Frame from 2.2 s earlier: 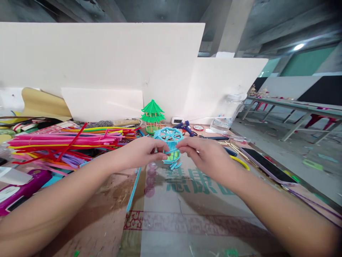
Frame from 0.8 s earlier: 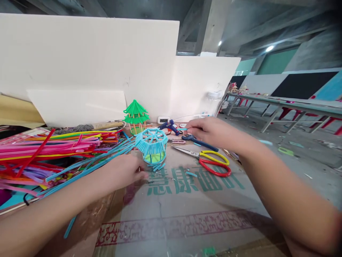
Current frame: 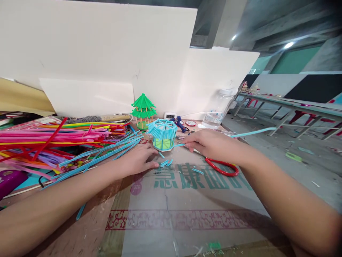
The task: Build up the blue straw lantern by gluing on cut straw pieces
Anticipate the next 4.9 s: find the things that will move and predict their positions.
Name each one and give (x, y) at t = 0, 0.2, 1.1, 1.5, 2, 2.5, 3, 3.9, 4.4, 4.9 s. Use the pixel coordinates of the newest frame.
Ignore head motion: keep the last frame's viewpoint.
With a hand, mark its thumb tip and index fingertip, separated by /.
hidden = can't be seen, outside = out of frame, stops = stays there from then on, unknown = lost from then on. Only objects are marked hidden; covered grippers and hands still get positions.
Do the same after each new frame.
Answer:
long blue straw: (235, 136) (237, 139) (193, 149) (193, 145) (190, 147) (191, 148) (194, 151) (192, 146) (198, 145) (194, 145)
short blue straw piece: hidden hidden (161, 147) (165, 143) (164, 142) (163, 143) (165, 142) (169, 143) stops
left hand: (160, 166)/(160, 156) (155, 179)/(154, 166) (165, 151)/(161, 155) (166, 147)/(164, 153) (166, 148)/(165, 157) (166, 148)/(166, 158) (166, 145)/(166, 158) (163, 140)/(162, 154) stops
right hand: (190, 146)/(186, 152) (189, 143)/(181, 147) (176, 144)/(172, 148) (176, 142)/(168, 141) (177, 144)/(168, 144) (177, 144)/(168, 144) (179, 146)/(168, 147) (178, 146)/(177, 149) (180, 142)/(176, 144) (175, 144)/(177, 153)

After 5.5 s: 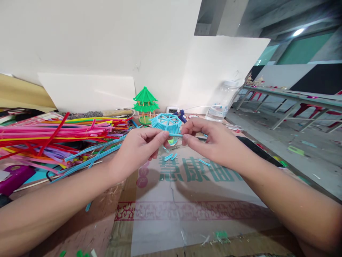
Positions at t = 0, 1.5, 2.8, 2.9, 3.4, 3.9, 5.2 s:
left hand: (169, 133)/(168, 146) (174, 142)/(170, 149) (169, 134)/(168, 148) stops

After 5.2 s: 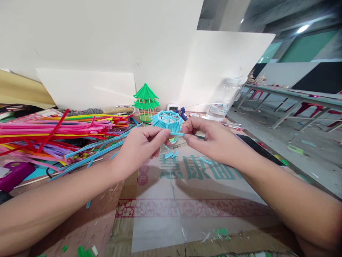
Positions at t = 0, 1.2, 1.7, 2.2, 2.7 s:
long blue straw: (200, 137) (238, 140) (240, 141) (235, 141) (259, 100)
short blue straw piece: (176, 133) (178, 135) (176, 140) (174, 147) (162, 119)
left hand: (170, 131)/(170, 146) (171, 143)/(181, 135) (176, 147)/(179, 145) (177, 142)/(176, 146) (167, 121)/(161, 122)
right hand: (187, 137)/(187, 138) (185, 137)/(182, 139) (183, 138)/(182, 142) (181, 137)/(178, 141) (195, 149)/(195, 152)

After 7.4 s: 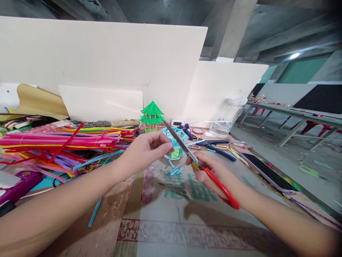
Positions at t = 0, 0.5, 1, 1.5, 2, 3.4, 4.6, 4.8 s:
blue straw lantern with green base: (175, 141) (175, 141) (175, 141) (175, 141) (175, 141) (163, 142) stops
short blue straw piece: (164, 134) (158, 127) (176, 166) (176, 168) (177, 169) hidden hidden hidden
scissors with red and yellow handles: (199, 165) (200, 167) (209, 167) stops
dark blue hot glue gun: (187, 130) (187, 130) (187, 130) (187, 130) (187, 130) (184, 130) (201, 140) (198, 143)
left hand: (173, 144)/(169, 148) (161, 131)/(158, 129) (172, 167)/(176, 168) (174, 167)/(178, 169) (166, 155)/(164, 151) (157, 151)/(157, 151) stops
right hand: (190, 173)/(187, 167) (207, 170)/(195, 165) (191, 161)/(189, 162) (180, 169)/(178, 171) (182, 170)/(182, 166) (187, 136)/(188, 133) (196, 144)/(196, 153) (194, 147)/(197, 156)

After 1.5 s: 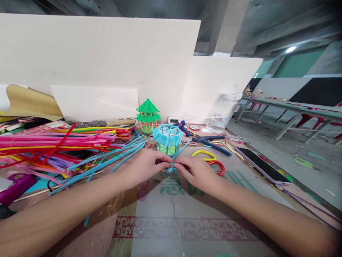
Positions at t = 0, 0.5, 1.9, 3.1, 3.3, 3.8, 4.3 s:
blue straw lantern with green base: (168, 140) (168, 140) (158, 140) stops
dark blue hot glue gun: (183, 128) (183, 128) (181, 127) (195, 136) (191, 139) stops
left hand: (169, 164)/(174, 166) (162, 153)/(160, 149) (153, 148)/(154, 149) stops
right hand: (175, 166)/(174, 168) (178, 167)/(178, 163) (183, 133)/(185, 130) (190, 141)/(191, 149) (188, 143)/(192, 152) (186, 145)/(189, 153) (184, 145)/(193, 152)

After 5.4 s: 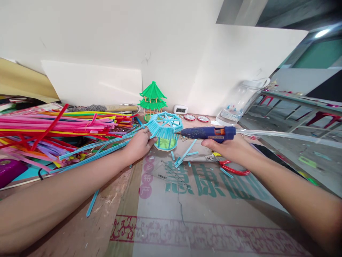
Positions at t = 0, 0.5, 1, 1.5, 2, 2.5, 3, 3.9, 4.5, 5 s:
right hand: (197, 141)/(201, 139) (198, 144)/(199, 139) (198, 143)/(197, 138) (198, 140)/(197, 138) (200, 138)/(196, 131) (199, 140)/(203, 141) (200, 138)/(198, 135) (200, 141)/(197, 137) stops

